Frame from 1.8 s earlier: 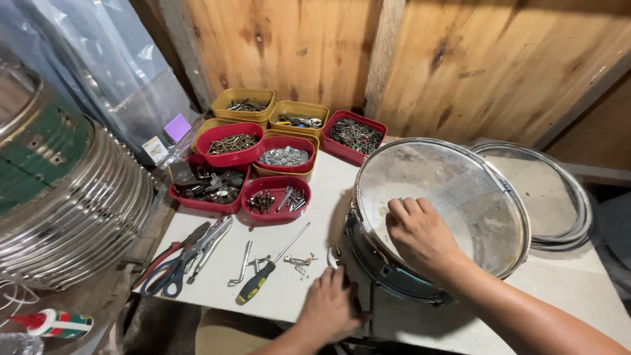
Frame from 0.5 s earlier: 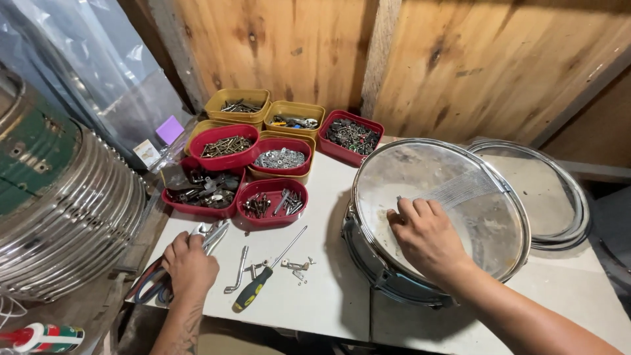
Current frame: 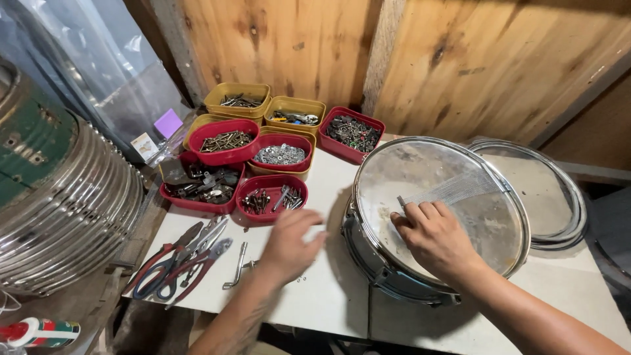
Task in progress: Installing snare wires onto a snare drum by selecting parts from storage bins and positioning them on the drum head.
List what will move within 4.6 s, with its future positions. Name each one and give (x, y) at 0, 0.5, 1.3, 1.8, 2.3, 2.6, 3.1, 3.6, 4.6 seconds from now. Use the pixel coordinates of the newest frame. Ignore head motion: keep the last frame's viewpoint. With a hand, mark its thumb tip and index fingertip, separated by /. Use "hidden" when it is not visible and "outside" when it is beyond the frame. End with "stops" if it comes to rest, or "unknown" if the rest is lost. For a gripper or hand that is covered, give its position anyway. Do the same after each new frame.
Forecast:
snare wires with end strap: (456, 191) (459, 190) (448, 199) (447, 203) (446, 202) (444, 202) (445, 201) (447, 202) (440, 204)
left hand: (322, 234)/(325, 222) (386, 227)/(387, 217) (360, 232)/(353, 222) (355, 236)/(342, 226) (346, 241)/(340, 231) (345, 243)/(345, 236) (336, 240)/(337, 234) (360, 236)/(362, 221) (356, 240)/(359, 233)
right hand: (401, 223)/(406, 228) (407, 218)/(410, 222) (385, 228)/(386, 226) (402, 256)/(398, 216) (392, 244)/(384, 222) (392, 243)/(382, 224) (388, 244)/(374, 230) (391, 247)/(374, 232) (390, 242)/(374, 225)

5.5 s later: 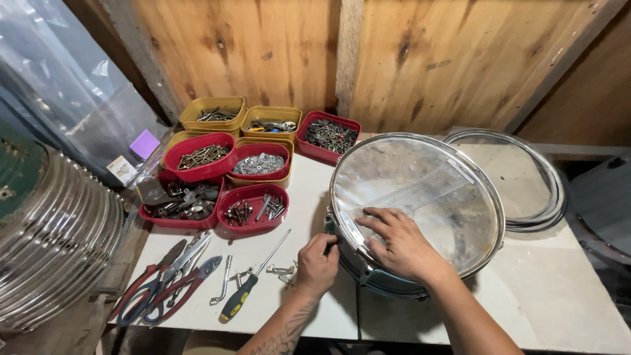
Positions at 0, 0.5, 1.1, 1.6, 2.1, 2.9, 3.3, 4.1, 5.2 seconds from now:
left hand: (334, 246)/(338, 240) (333, 247)/(339, 241) (334, 246)/(338, 236) (335, 247)/(338, 234) (334, 247)/(338, 235) (327, 249)/(329, 240) (324, 252)/(330, 248) (321, 249)/(325, 249) (330, 247)/(333, 249)

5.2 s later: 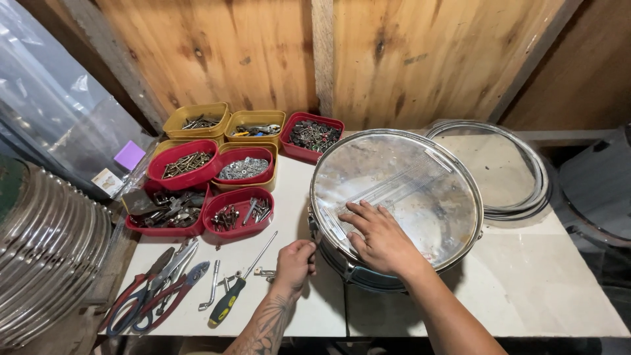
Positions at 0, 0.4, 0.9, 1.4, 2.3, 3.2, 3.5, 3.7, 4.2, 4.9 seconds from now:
snare wires with end strap: (386, 192) (384, 193) (380, 195) (371, 191) (371, 189) (370, 190) (373, 189) (376, 190) stops
left hand: (314, 246)/(317, 248) (323, 245)/(324, 251) (324, 247)/(326, 250) (329, 251)/(331, 253) (321, 246)/(323, 250) (308, 229)/(307, 219) (317, 230)/(318, 225) (318, 230)/(317, 227) (320, 231)/(319, 232) (319, 235)/(318, 235)
right hand: (350, 234)/(339, 217) (348, 234)/(338, 217) (336, 234)/(335, 219) (335, 234)/(332, 221) (326, 248)/(334, 217) (402, 222)/(407, 209) (332, 240)/(322, 225) (336, 239)/(327, 225) (333, 246)/(327, 222) (334, 250)/(328, 222)

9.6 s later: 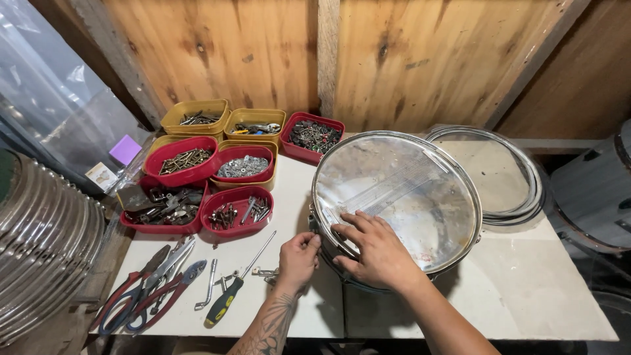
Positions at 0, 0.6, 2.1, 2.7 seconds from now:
snare wires with end strap: (387, 193) (385, 194) (366, 195) (366, 194)
right hand: (338, 260)/(333, 228) (336, 262)/(333, 221) (329, 257)/(310, 237) (336, 256)/(321, 235)

